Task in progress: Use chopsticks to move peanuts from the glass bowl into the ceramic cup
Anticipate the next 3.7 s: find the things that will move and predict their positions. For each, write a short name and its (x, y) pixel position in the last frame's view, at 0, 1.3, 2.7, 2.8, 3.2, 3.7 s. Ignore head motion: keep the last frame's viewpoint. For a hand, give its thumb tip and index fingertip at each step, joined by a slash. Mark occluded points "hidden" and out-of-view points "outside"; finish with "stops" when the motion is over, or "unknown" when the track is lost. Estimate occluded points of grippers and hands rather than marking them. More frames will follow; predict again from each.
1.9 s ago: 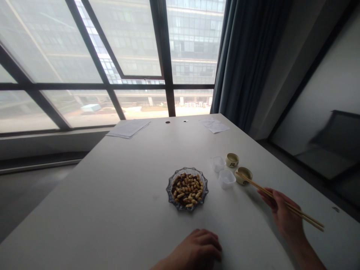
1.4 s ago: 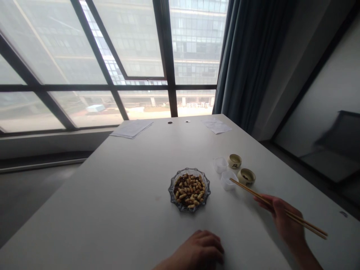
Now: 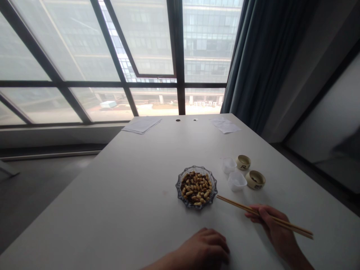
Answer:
pair of wooden chopsticks: (265, 217) (239, 232) (238, 238) (238, 238) (239, 242) (239, 243)
left hand: (223, 267)/(230, 269) (219, 222)/(222, 219) (225, 225)/(226, 239) (224, 225)/(228, 242) (220, 223)/(225, 239) (223, 224)/(227, 246)
right hand: (258, 209)/(252, 208) (229, 224)/(227, 237) (230, 226)/(230, 243) (231, 223)/(229, 240) (231, 226)/(232, 246) (234, 228)/(229, 242)

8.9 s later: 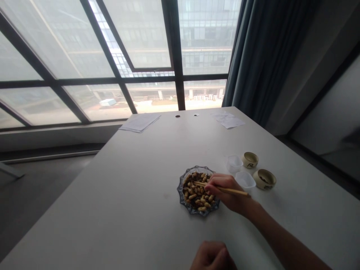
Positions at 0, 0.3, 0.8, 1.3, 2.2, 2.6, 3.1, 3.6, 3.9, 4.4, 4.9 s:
pair of wooden chopsticks: (223, 189) (227, 180) (219, 188) (218, 189) (220, 188) (218, 188) (218, 188) (221, 186) (219, 188) (217, 190) (241, 178)
right hand: (207, 184)/(211, 194) (212, 175)/(214, 185) (205, 183)/(207, 192) (202, 186)/(203, 193) (207, 181)/(206, 191) (204, 183)/(204, 189) (203, 183)/(205, 192) (207, 180)/(207, 189) (204, 183)/(204, 191) (203, 183)/(204, 195) (219, 170)/(217, 178)

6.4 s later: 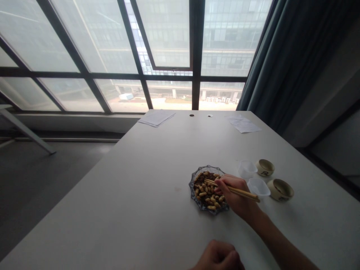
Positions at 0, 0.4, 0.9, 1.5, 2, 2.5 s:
pair of wooden chopsticks: (232, 190) (231, 191) (230, 187) (233, 186) (349, 204) outside
small dark peanut: hidden hidden hidden hidden (280, 174) (285, 188)
right hand: (216, 180)/(217, 193) (215, 182)/(216, 194) (213, 180)/(214, 191) (218, 177)/(218, 188) (328, 186)/(323, 189) (323, 197)/(320, 202)

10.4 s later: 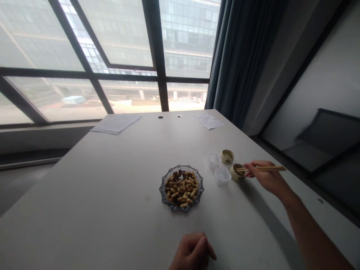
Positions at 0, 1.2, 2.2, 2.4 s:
pair of wooden chopsticks: (261, 169) (208, 176) (270, 177) (285, 178)
right hand: (244, 164)/(245, 171) (194, 175)/(195, 182) (244, 166)/(242, 171) (262, 166)/(261, 169)

